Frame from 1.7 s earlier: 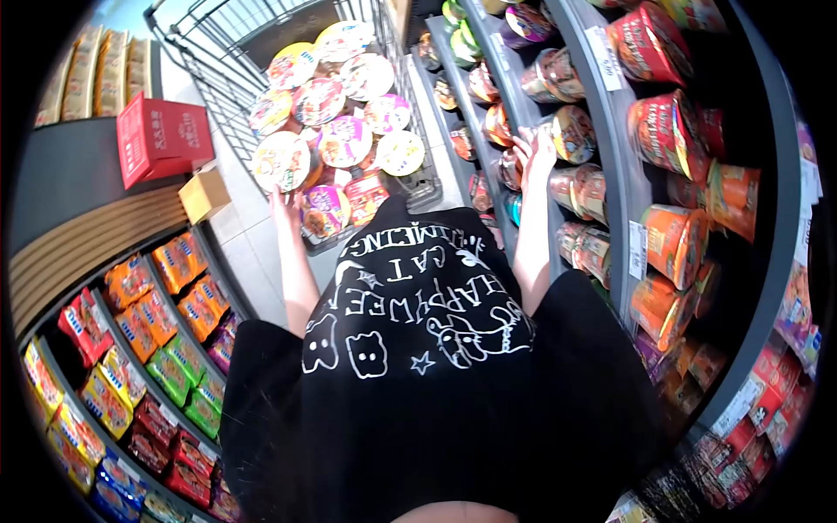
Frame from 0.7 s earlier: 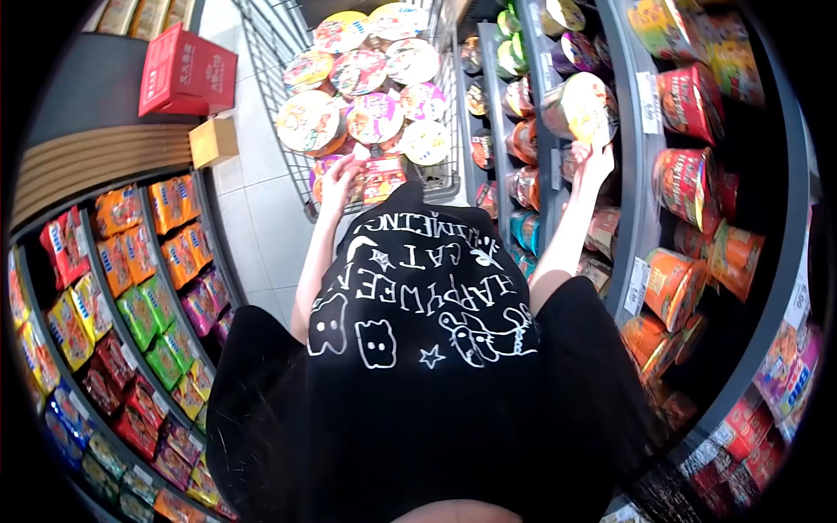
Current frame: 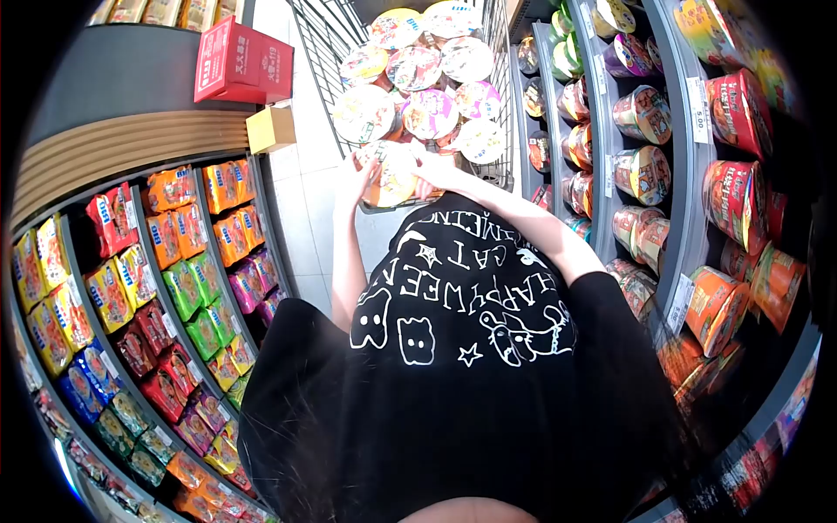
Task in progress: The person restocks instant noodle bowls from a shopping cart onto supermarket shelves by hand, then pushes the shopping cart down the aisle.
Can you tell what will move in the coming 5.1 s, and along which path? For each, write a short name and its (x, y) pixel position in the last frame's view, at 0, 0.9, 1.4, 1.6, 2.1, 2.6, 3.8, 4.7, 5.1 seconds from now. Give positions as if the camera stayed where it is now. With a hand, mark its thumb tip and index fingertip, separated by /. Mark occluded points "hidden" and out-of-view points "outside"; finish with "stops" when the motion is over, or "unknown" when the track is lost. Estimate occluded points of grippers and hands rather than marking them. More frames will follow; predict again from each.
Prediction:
noodle bowl with cream-and-orange lid: (641, 235) (641, 235) (643, 230) (640, 232) (550, 144) (424, 105) (428, 99) stops
dark noodle bowl with pale lid: (632, 284) (632, 284) (632, 284) (632, 284) (632, 284) (632, 284) (633, 283) (572, 165) (486, 148)
left hand: (376, 161)/(366, 157) (458, 143)/(445, 106) (462, 160)/(456, 122) (453, 160)/(443, 127) (448, 164)/(440, 133) (434, 146)/(430, 111) (434, 145)/(436, 107) (474, 144)/(478, 129) (470, 157)/(461, 129)
right hand: (409, 167)/(403, 146) (642, 222)/(623, 210) (662, 273)/(653, 272) (660, 264)/(656, 263) (565, 179)/(567, 170) (443, 116)/(446, 111) (643, 307)/(637, 293) (570, 207)/(554, 213) (506, 168)/(499, 187)

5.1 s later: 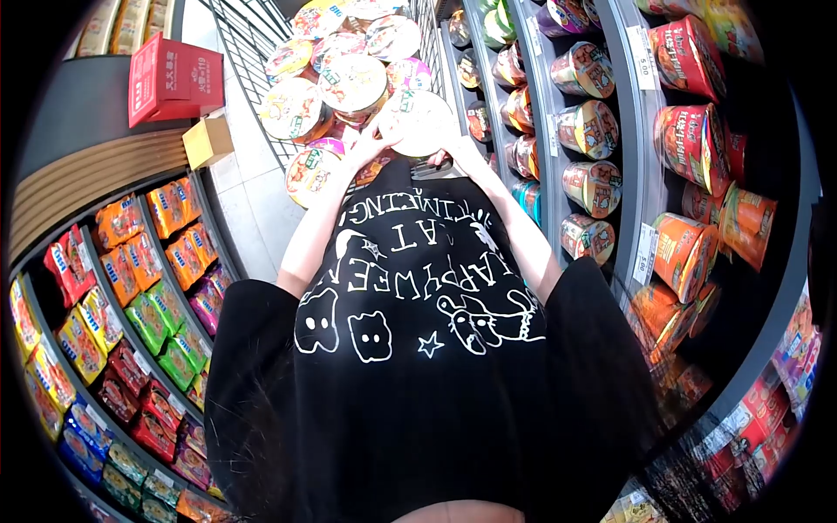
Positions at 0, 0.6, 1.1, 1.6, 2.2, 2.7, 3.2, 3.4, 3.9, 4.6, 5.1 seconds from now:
noodle bowl with cream-and-orange lid: (353, 84) (353, 84) (353, 84) (353, 84) (353, 84) (362, 80) (370, 81) (435, 88) (585, 225) (594, 256) (590, 243)
dark noodle bowl with pale lid: (417, 123) (417, 128) (384, 85) (271, 39) (281, 49) stops
left hand: (402, 135)/(390, 108) (402, 144)/(392, 116) (350, 96)/(353, 83) (248, 32)/(243, 35) (255, 56)/(240, 58) (366, 98)/(349, 50) (379, 93)/(360, 43) (443, 121)/(435, 47) (570, 212)/(587, 176) (585, 245)/(602, 236) (341, 115)/(340, 102)
right hand: (441, 140)/(437, 161) (431, 137)/(445, 119) (436, 92)/(432, 76) (449, 138)/(454, 123) (454, 153)/(457, 140) (436, 145)/(438, 137) (445, 134)/(447, 124) (458, 138)/(473, 109) (580, 259)/(579, 231) (609, 283)/(602, 271) (472, 157)/(470, 145)

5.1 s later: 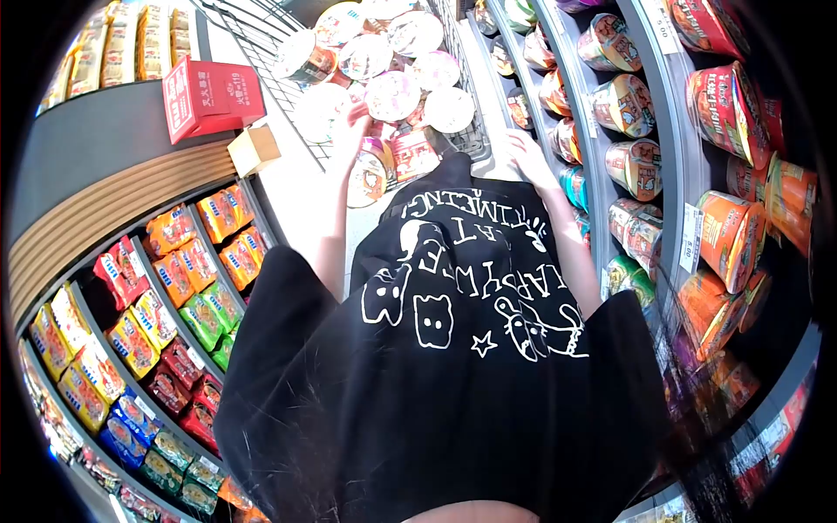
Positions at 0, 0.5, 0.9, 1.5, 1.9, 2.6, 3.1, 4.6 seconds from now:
noodle bowl with orange-and-white lid: (366, 177) (357, 177) (402, 141) (639, 174) (638, 176) (639, 166) stops
noodle bowl with white-and-orange lid: (322, 112) (322, 112) (322, 112) (322, 112) (322, 112) (325, 114) (338, 116) (625, 113)
left hand: (370, 115)/(368, 102) (335, 180)/(330, 173) (363, 141)/(358, 126) (648, 147)/(646, 138) (637, 167)/(639, 164) (330, 128)/(342, 135) (336, 143)/(342, 143) (427, 119)/(429, 118)
right hand: (505, 144)/(503, 132) (381, 176)/(375, 172) (427, 148)/(422, 128) (665, 208)/(658, 202) (675, 203)/(671, 199) (593, 149)/(602, 138) (476, 123)/(474, 109) (656, 147)/(644, 136)

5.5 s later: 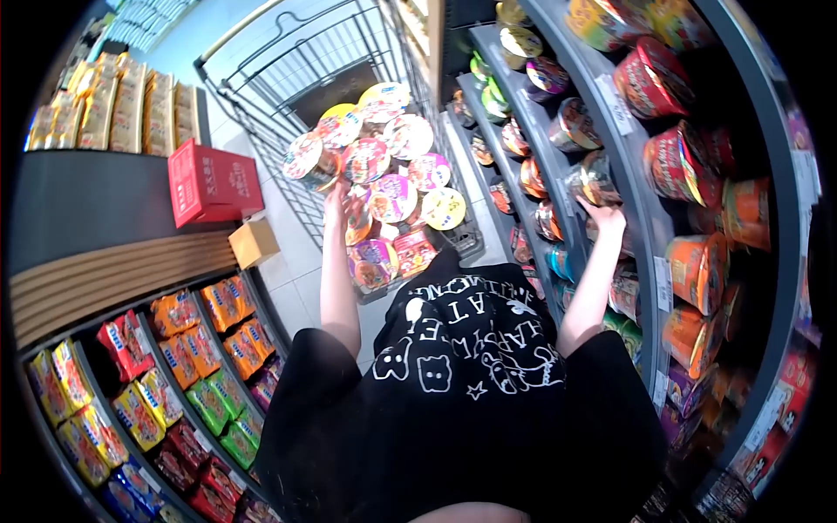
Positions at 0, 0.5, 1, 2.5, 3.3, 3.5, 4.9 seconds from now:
dark noodle bowl with pale lid: (310, 160) (310, 157) (426, 207) (572, 123) stops
purple noodle bowl: (371, 263) (371, 263) (371, 263) (371, 263) (371, 263) (374, 261) (460, 225)
left hand: (338, 182)/(344, 184) (308, 164)/(311, 164) (398, 232)/(403, 239) (385, 243)/(381, 239) (352, 249)/(352, 251) (356, 252)/(354, 245) (409, 219)/(413, 224)
right hand: (622, 193)/(604, 183) (544, 219)/(537, 221) (467, 218)/(484, 201) (589, 121)/(577, 118) (506, 217)/(496, 216) (503, 218)/(496, 217) (457, 266)/(489, 207)

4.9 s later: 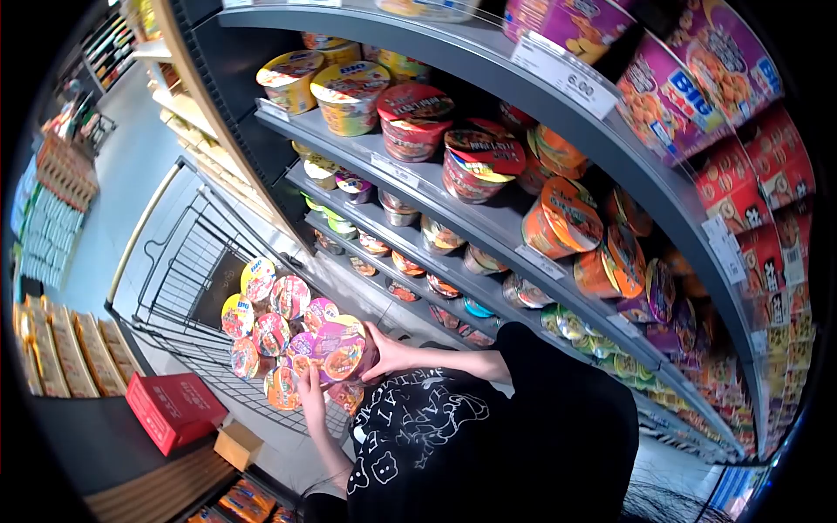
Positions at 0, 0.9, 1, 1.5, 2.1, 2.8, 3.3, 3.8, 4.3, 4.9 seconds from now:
purple noodle bowl: (343, 349) (359, 349) (363, 344) (462, 341) (677, 312) (666, 282) stops
purple noodle bowl: (303, 348) (303, 348) (303, 348) (303, 348) (303, 348) (303, 348) (303, 348) (303, 348) (364, 375) (513, 456)
metal shopping cart: (242, 314) (242, 314) (242, 314) (262, 322) (291, 333) (341, 388) (356, 390) stops
left hand: (309, 366)/(318, 368) (324, 367)/(343, 362) (330, 367)/(342, 362) (382, 390)/(374, 384) (380, 380)/(379, 382) (425, 406)/(423, 407) (376, 395)/(382, 401) (374, 387)/(376, 389) (371, 402)/(373, 402) (483, 476)/(482, 484)
right hand: (365, 378)/(361, 320) (373, 367)/(373, 315) (377, 360)/(379, 314) (461, 372)/(487, 327) (650, 346)/(675, 321) (665, 306)/(697, 299) (570, 391)/(594, 365) (546, 409)/(558, 383) (536, 413)/(547, 387) (545, 481)/(563, 439)

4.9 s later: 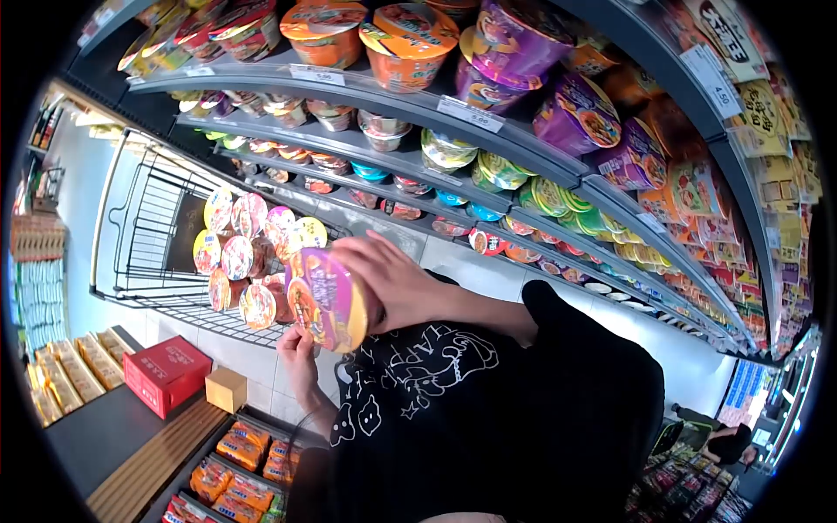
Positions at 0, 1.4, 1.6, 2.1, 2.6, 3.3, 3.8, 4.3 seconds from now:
purple noodle bowl: (330, 299) (592, 107) (596, 104) stops
orange noodle bowl: (260, 305) (264, 304) (262, 304) (247, 302) (306, 261) outside (299, 7) (299, 7)
metal shopping cart: (216, 246) (216, 246) (216, 246) (216, 246) (216, 246) (216, 246) (216, 246) (216, 272)
left hand: (306, 330)/(310, 343) (263, 313)/(276, 307) (264, 308)/(272, 302) (254, 325)/(256, 319) (277, 303)/(292, 299) (264, 330)/(270, 326) (305, 305)/(294, 313) (296, 284)/(296, 297)
right hand: (365, 334)/(338, 255) (583, 93)/(656, 119) (588, 95)/(658, 119) (429, 184)/(469, 149) (331, 287)/(314, 214) (285, 19)/outside (290, 98)/(330, 49) (361, 282)/(335, 258)

